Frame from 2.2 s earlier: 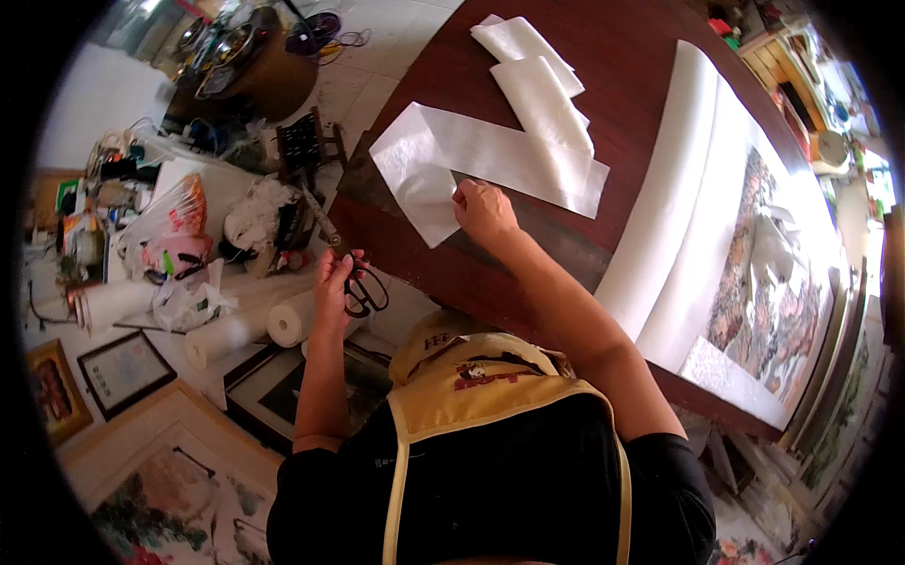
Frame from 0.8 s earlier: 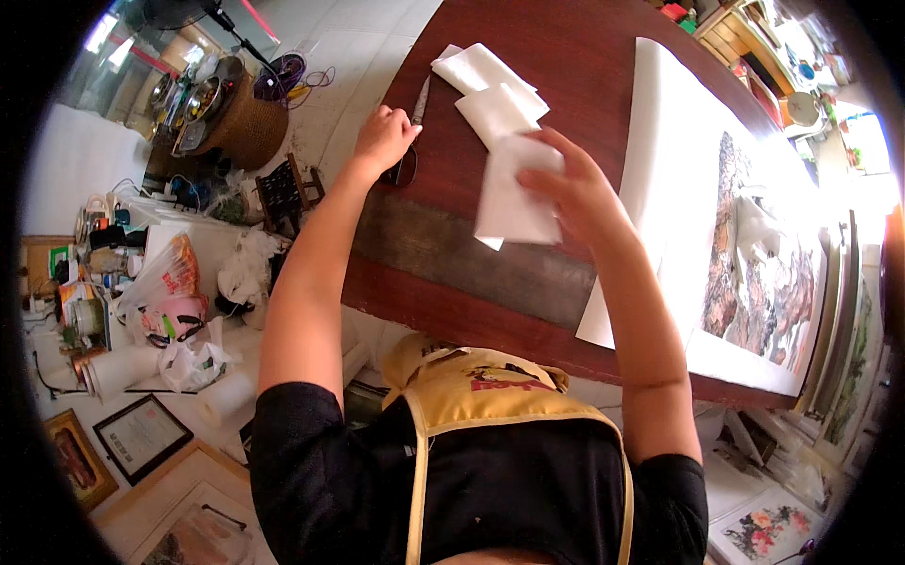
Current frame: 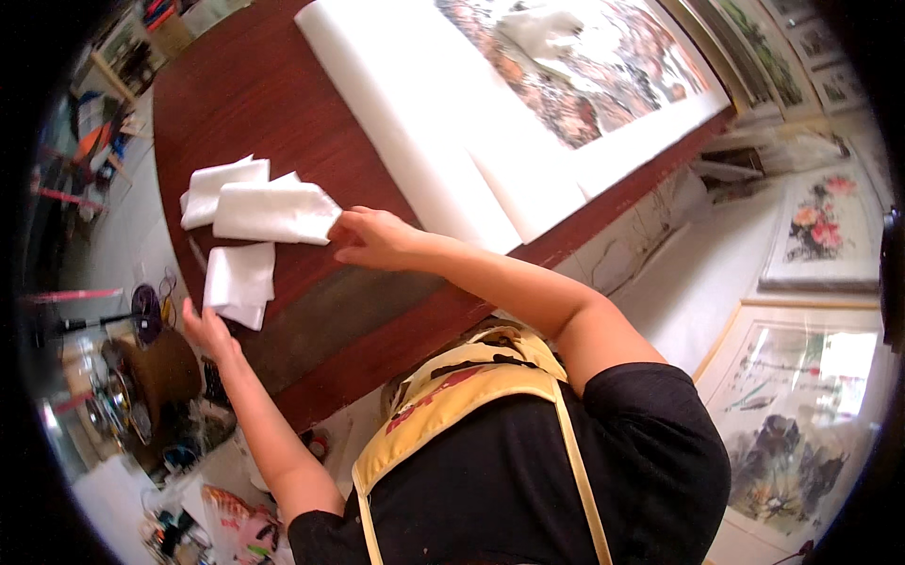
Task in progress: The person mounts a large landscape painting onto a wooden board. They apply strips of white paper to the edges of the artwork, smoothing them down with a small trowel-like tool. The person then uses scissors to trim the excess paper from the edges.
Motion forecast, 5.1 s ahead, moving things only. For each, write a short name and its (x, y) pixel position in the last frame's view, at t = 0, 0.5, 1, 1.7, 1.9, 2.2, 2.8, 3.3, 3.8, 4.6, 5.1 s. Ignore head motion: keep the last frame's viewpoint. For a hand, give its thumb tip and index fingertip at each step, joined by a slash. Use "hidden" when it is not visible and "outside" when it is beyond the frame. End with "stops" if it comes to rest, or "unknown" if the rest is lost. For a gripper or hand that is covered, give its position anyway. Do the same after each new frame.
yellow-handled trowel-like iron: hidden hidden hidden (738, 101) (738, 101) (738, 101) (735, 114) (709, 115) (672, 124) (600, 166) (597, 162)
left hand: (204, 304)/(189, 296) (506, 197)/(493, 166) (491, 159)/(478, 136) (660, 108)/(653, 92) (677, 113)/(669, 100) (682, 129)/(677, 118) (696, 147)/(691, 138) (676, 189)/(669, 179) (630, 170)/(619, 157) (571, 205)/(561, 183) (566, 201)/(552, 188)
right hand: (344, 256)/(339, 233) (574, 234)/(571, 225) (686, 230)/(683, 226) (747, 148)/(743, 148) (745, 123)/(744, 125) (721, 112)/(723, 108) (734, 112)/(733, 113) (710, 127)/(710, 125) (678, 130)/(675, 129) (608, 173)/(607, 168) (605, 171)/(606, 167)

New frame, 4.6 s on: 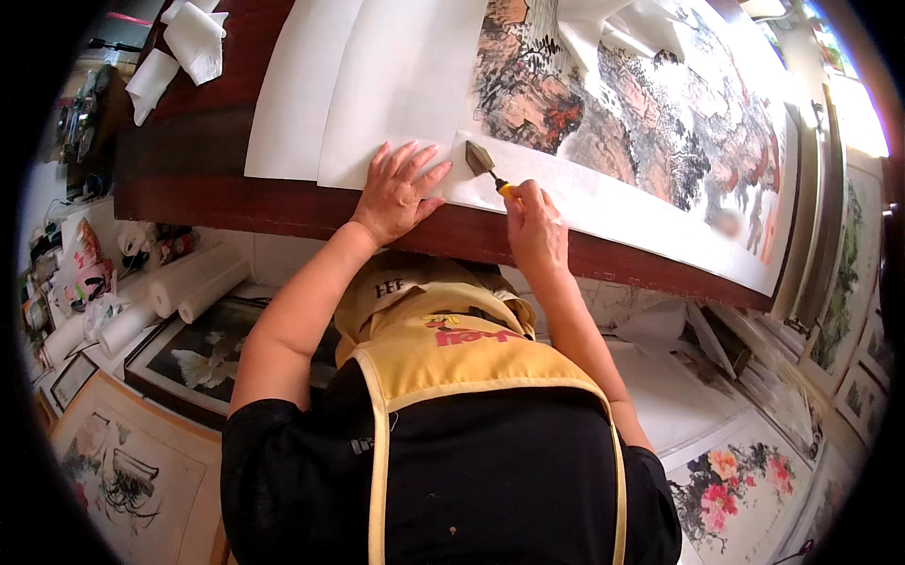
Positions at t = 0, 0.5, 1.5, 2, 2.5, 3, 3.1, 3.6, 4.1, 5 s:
yellow-handled trowel-like iron: (498, 181) (494, 171) (478, 177) (464, 213) (467, 230) (492, 246) (532, 250) (667, 295) (689, 312) (711, 256)
left hand: (440, 199)/(447, 165) (429, 187)/(424, 161) (418, 174)/(415, 161) (415, 174)/(415, 162) (406, 169)/(408, 158) (346, 157)/(314, 130) (349, 160)/(312, 129) (333, 175)/(306, 173) (620, 296)/(634, 277) (546, 221)/(546, 221)
right hand: (512, 200)/(518, 194) (506, 193)/(513, 189) (494, 193)/(499, 189) (484, 228)/(489, 223) (488, 240)/(494, 238) (503, 260)/(510, 254) (538, 266)/(540, 261) (656, 299)/(649, 304) (680, 317)/(676, 322) (710, 267)/(706, 265)

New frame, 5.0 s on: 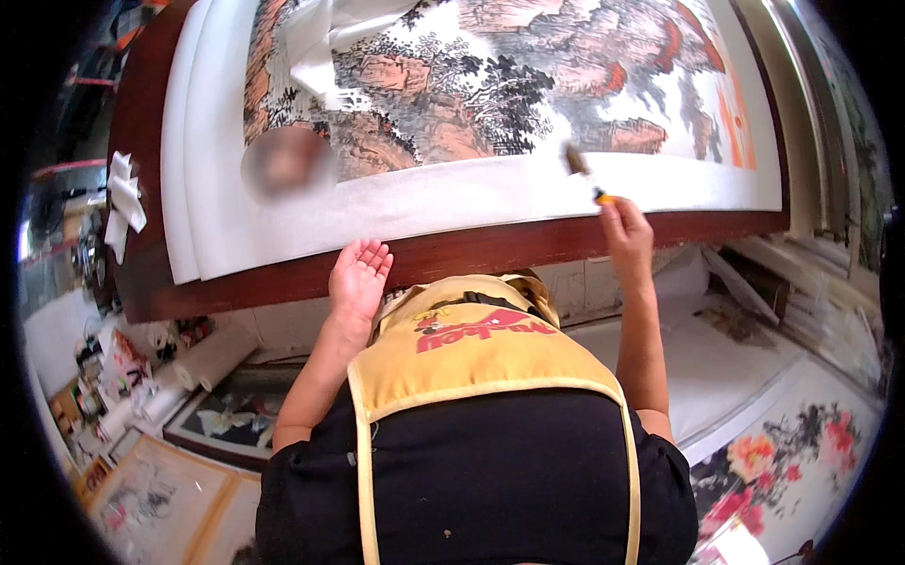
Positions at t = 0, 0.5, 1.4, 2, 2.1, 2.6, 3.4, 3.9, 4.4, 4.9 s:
yellow-handled trowel-like iron: (595, 191) (487, 164) (719, 215) (704, 204) (698, 206) (702, 185) (680, 247) (659, 241) (695, 266) (707, 268)
large red mountain landscape painting: (502, 59) (502, 59) (498, 53) (509, 48) (507, 49) (510, 39) (500, 38) stops
left hand: (354, 243)/(363, 241) (365, 250)/(373, 249) (350, 217)/(355, 214) (361, 238)/(363, 235) (357, 242)/(358, 240) (354, 198)/(351, 193) (452, 258)/(441, 226) unknown
right hand: (605, 205)/(604, 205) (502, 168)/(508, 163) (706, 210)/(709, 212) (684, 209)/(692, 213) (678, 212)/(686, 214) (680, 190)/(685, 191) (668, 256)/(684, 255) (649, 255)/(664, 252) (683, 270)/(695, 273) (700, 266)/(712, 274)

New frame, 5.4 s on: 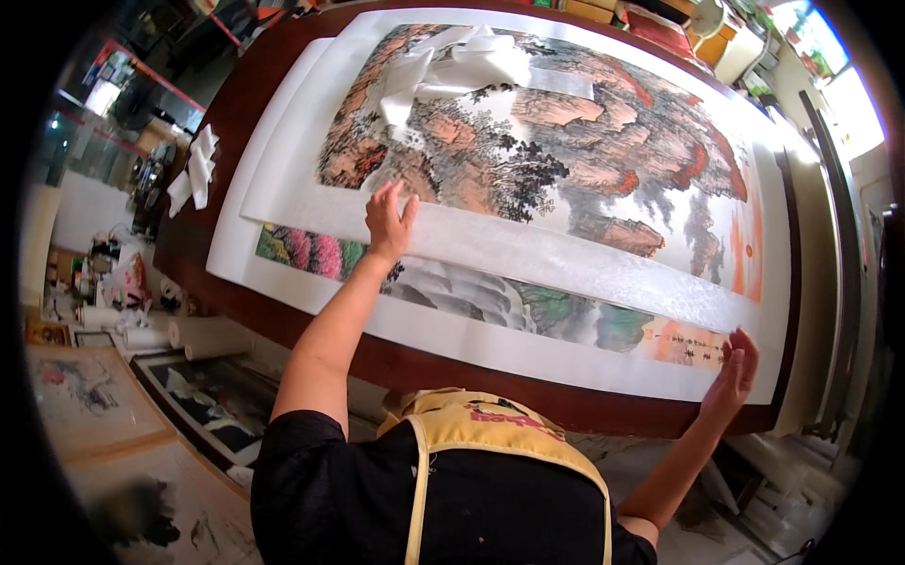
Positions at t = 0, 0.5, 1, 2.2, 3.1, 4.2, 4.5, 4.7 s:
long white paper strip: (438, 68) (438, 68) (444, 72) (508, 212) (496, 207) (496, 275) (499, 332) (589, 263)
long white paper strip: (544, 78) (544, 78) (544, 78) (544, 78) (611, 163) (654, 186) stops
left hand: (416, 202)/(399, 182) (420, 138)/(411, 126) (404, 131)/(403, 121) (529, 347)/(534, 350) (308, 208)/(317, 201) (496, 355)/(538, 353) (411, 155)/(473, 150) (379, 76)/(411, 62)
right hand: (740, 352)/(741, 334) (737, 457)/(671, 442) (791, 281)/(680, 317) (633, 362)/(621, 320) (702, 194)/(687, 192) (521, 342)/(515, 316) (592, 470)/(579, 459) (696, 486)/(689, 490)

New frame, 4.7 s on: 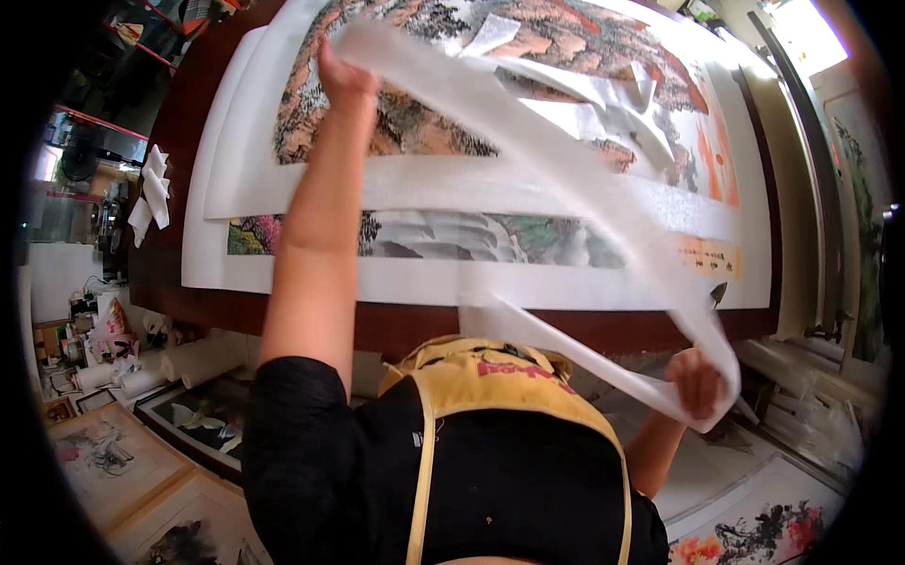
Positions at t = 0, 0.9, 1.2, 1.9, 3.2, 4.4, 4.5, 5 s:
long white paper strip: (566, 169) (385, 257) (418, 279) (453, 282) (658, 241) (488, 282) (502, 282) (563, 292)
left hand: (309, 45)/(340, 25) (171, 233)/(171, 236) (220, 214)/(199, 218) (411, 266)/(405, 257) (782, 131)/(785, 79) (271, 176)/(238, 170) (409, 189)/(390, 153) (501, 243)/(487, 244)
right hand: (727, 380)/(722, 384) (660, 330)/(650, 292) (651, 329)/(629, 298) (667, 325)/(648, 293) (662, 236)/(570, 224) (640, 280)/(639, 271) (622, 280)/(619, 270) (639, 344)/(637, 332)

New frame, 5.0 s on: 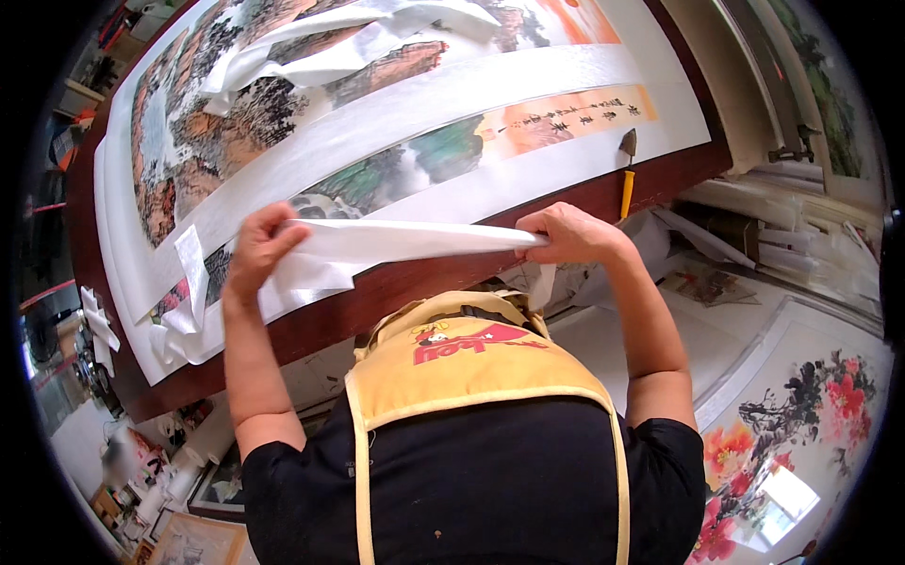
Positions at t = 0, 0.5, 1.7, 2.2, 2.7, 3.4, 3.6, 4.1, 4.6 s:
yellow-handled trowel-like iron: (629, 168) (629, 168) (659, 114) (669, 123) stops
long white paper strip: (396, 240) (403, 205) (536, 168) (526, 179) (535, 171) (545, 165) (546, 167) (511, 178) (510, 185)
left hand: (304, 227)/(296, 233) (376, 195)/(366, 166) (611, 151)/(596, 143) (528, 161)/(514, 161) (516, 162)/(505, 162) (512, 166)/(499, 167) (511, 166)/(498, 168) (521, 164)/(504, 166) (521, 167)/(503, 169)
right hand: (533, 253)/(526, 240) (582, 156)/(583, 165) (642, 136)/(648, 138) (652, 136)/(659, 141) stops

